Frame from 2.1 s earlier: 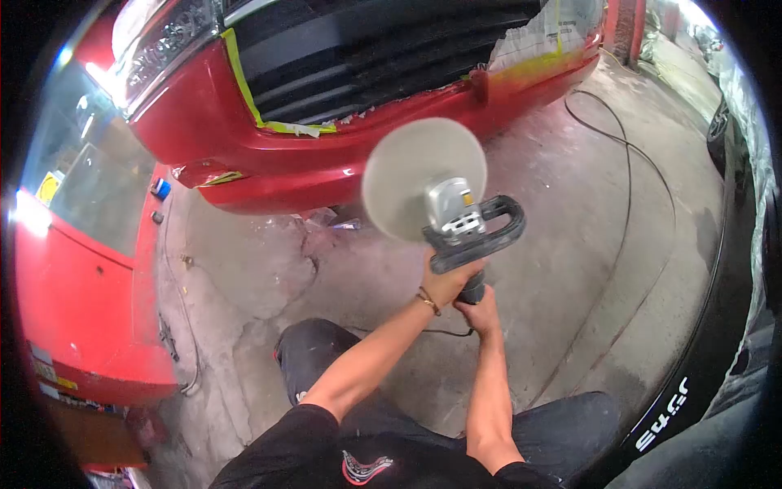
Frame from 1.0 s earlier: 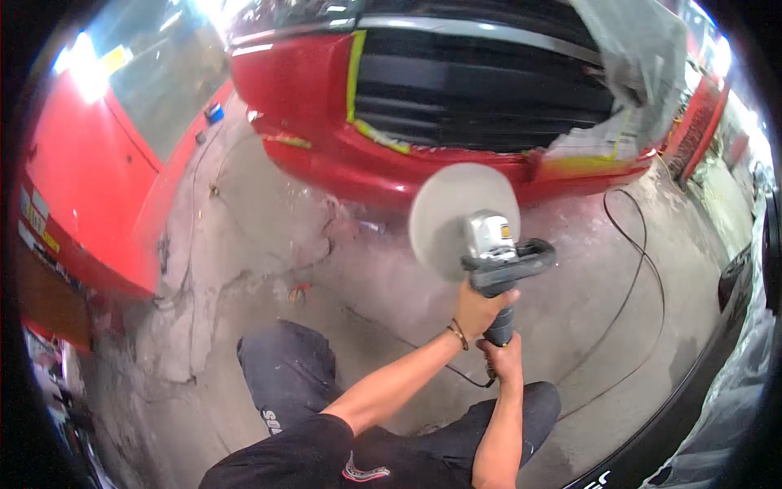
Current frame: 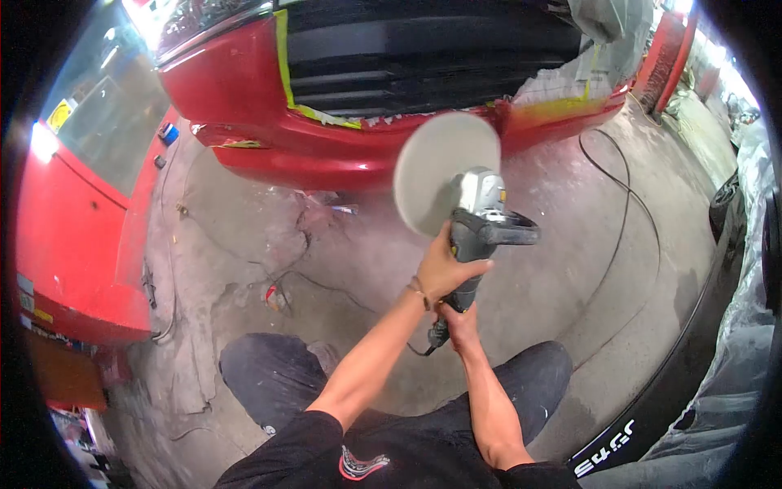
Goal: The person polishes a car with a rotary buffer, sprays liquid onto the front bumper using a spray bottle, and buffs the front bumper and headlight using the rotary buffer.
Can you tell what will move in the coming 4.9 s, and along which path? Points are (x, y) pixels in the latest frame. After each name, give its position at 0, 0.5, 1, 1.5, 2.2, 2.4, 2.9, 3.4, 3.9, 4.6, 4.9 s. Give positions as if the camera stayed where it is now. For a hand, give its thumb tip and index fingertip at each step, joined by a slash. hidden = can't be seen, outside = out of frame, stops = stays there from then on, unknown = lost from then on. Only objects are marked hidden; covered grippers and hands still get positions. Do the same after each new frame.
rotary buffer with white pad: (470, 208) (480, 196) (467, 226) (499, 218) (451, 231) (433, 235) (472, 223) (355, 243) (273, 237) (464, 216) (439, 221)
left hand: (488, 263)/(465, 224) (497, 254)/(475, 217) (479, 276)/(467, 244) (521, 266)/(507, 243) (462, 277)/(440, 236) (446, 283)/(421, 240) (472, 267)/(450, 231) (346, 284)/(348, 250) (250, 274)/(256, 242) (439, 269)/(439, 226) (425, 273)/(422, 234)
right hand: (436, 306)/(437, 299) (443, 301)/(441, 296) (431, 314)/(433, 313) (480, 321)/(484, 321) (403, 315)/(394, 312) (382, 324)/(372, 320) (436, 288)/(417, 282) (298, 287)/(283, 278) (234, 286)/(230, 284) (404, 282)/(402, 275) (399, 286)/(404, 273)

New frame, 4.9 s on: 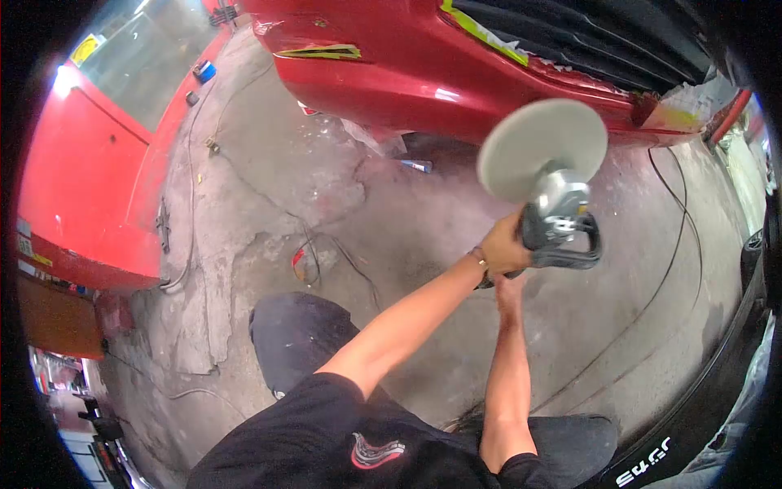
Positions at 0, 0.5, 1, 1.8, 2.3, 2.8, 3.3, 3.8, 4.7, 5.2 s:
rotary buffer with white pad: (556, 199) (320, 158) (493, 186) (489, 190) (420, 121) (390, 76) (388, 114) outside outside (414, 83)
left hand: (544, 256)/(540, 210) (350, 180)/(358, 172) (568, 209)/(548, 204) (554, 231)/(540, 218) (471, 169)/(478, 142) (453, 115)/(452, 94) (437, 161)/(441, 131) (351, 40)/(367, 9) (324, 43)/(354, 27) (443, 154)/(421, 109)
right hand: (489, 264)/(496, 250) (390, 235)/(406, 216) (576, 297)/(586, 270) (560, 299)/(574, 277) (513, 244)/(534, 217) (494, 217)/(514, 189) (463, 233)/(488, 206) (358, 132)/(375, 117) (336, 210)/(358, 197) (384, 227)/(405, 199)

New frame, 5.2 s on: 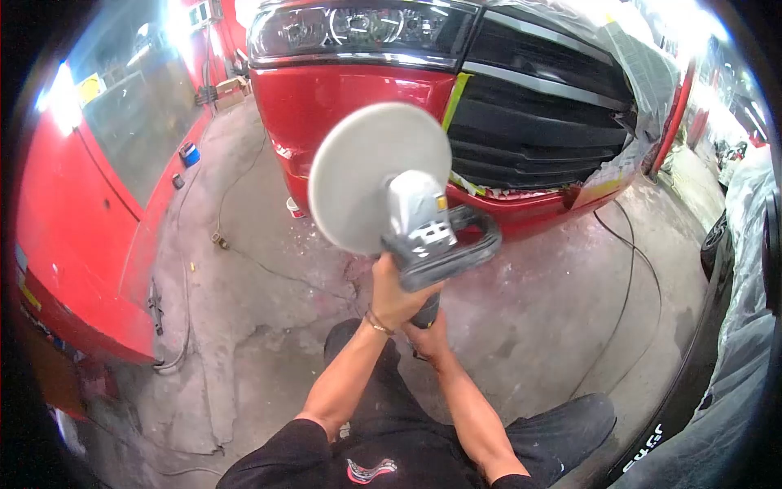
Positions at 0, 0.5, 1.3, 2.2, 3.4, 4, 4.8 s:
rotary buffer with white pad: (415, 220) (405, 214) (324, 167) (253, 124) (282, 158) (388, 203) (442, 266)
left hand: (443, 272)/(428, 245) (444, 273)/(431, 243) (339, 204)/(364, 192) (271, 114)/(300, 111) (287, 186)/(316, 163) (393, 261)/(392, 235) (454, 311)/(453, 286)
right hand: (397, 318)/(408, 297) (405, 319)/(410, 311) (376, 272)/(389, 256) (312, 233)/(345, 236) (349, 245)/(367, 226) (393, 286)/(402, 272) (462, 338)/(472, 319)

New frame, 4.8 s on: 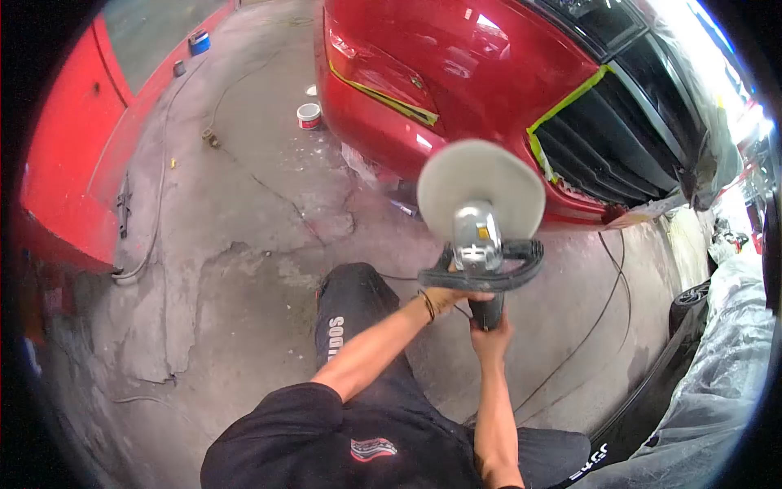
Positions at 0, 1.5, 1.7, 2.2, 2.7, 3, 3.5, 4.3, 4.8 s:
rotary buffer with white pad: (479, 236) outside (393, 19) (471, 200) (557, 137) (514, 232) (588, 268) (542, 267) (549, 278)
left hand: (485, 290)/(487, 261) outside/(346, 8) (402, 20)/(430, 48) (501, 274)/(497, 241) (590, 223)/(585, 192) (556, 285)/(544, 263) (604, 315)/(595, 296) (566, 310)/(557, 295) (579, 320)/(570, 309)
right hand: (474, 315)/(490, 299) (324, 132)/(368, 118) (386, 192)/(425, 180) (416, 298)/(437, 272) (480, 270)/(482, 260) (510, 340)/(512, 318) (550, 349)/(551, 341) (535, 336)/(538, 323) (532, 355)/(529, 347)

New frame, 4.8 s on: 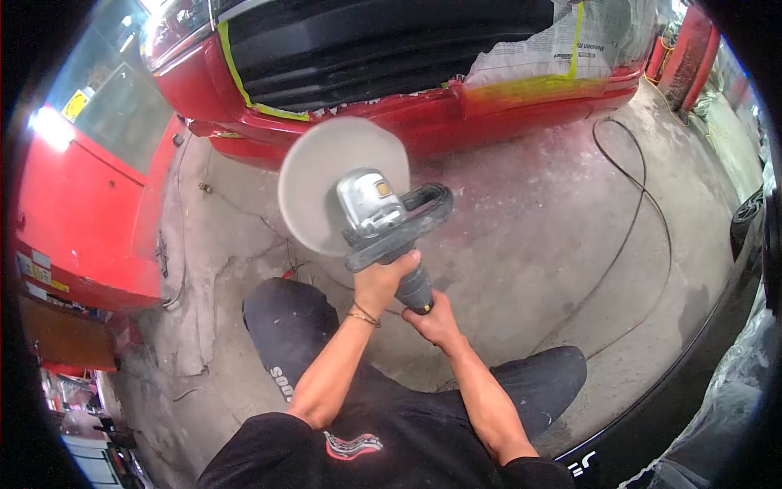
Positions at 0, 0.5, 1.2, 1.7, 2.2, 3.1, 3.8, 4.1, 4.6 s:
rotary buffer with white pad: (373, 211) (437, 201) (462, 198) (298, 207) (412, 196) (262, 181) (364, 212) (289, 220) (422, 216)
left hand: (419, 256)/(410, 242) (455, 250)/(445, 232) (484, 240)/(478, 230) (329, 226)/(343, 218) (437, 223)/(434, 211) (267, 206)/(292, 180) (384, 252)/(388, 240) (307, 234)/(316, 219) (431, 263)/(426, 238)
right hand: (406, 310)/(412, 301) (437, 301)/(443, 297) (480, 299)/(492, 291) (378, 277)/(394, 254) (485, 298)/(501, 283) (341, 245)/(351, 221) (401, 296)/(410, 283) (353, 271)/(363, 247) (406, 282)/(412, 274)

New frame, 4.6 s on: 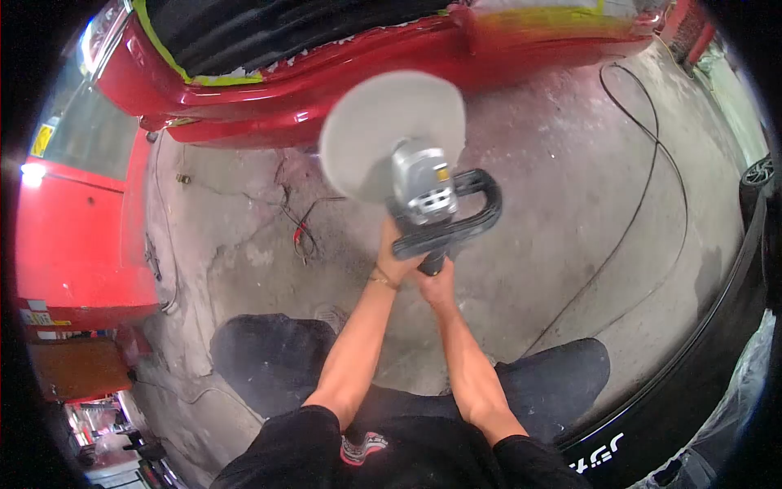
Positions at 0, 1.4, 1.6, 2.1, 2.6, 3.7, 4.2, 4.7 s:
rotary buffer with white pad: (422, 183) (496, 153) (466, 157) (296, 218) (365, 195) (277, 192) (179, 189) (145, 198)
left hand: (439, 242)/(429, 213) (477, 207)/(462, 154) (450, 213)/(436, 161) (285, 265)/(284, 212) (330, 258)/(331, 205) (275, 249)/(288, 225) (158, 226)/(172, 205) (144, 200)/(160, 183)
right hand: (409, 264)/(416, 253) (407, 239)/(401, 230) (398, 242)/(389, 237) (239, 287)/(243, 275) (294, 273)/(305, 260) (313, 276)/(320, 258) (212, 279)/(225, 274) (175, 234)/(186, 217)

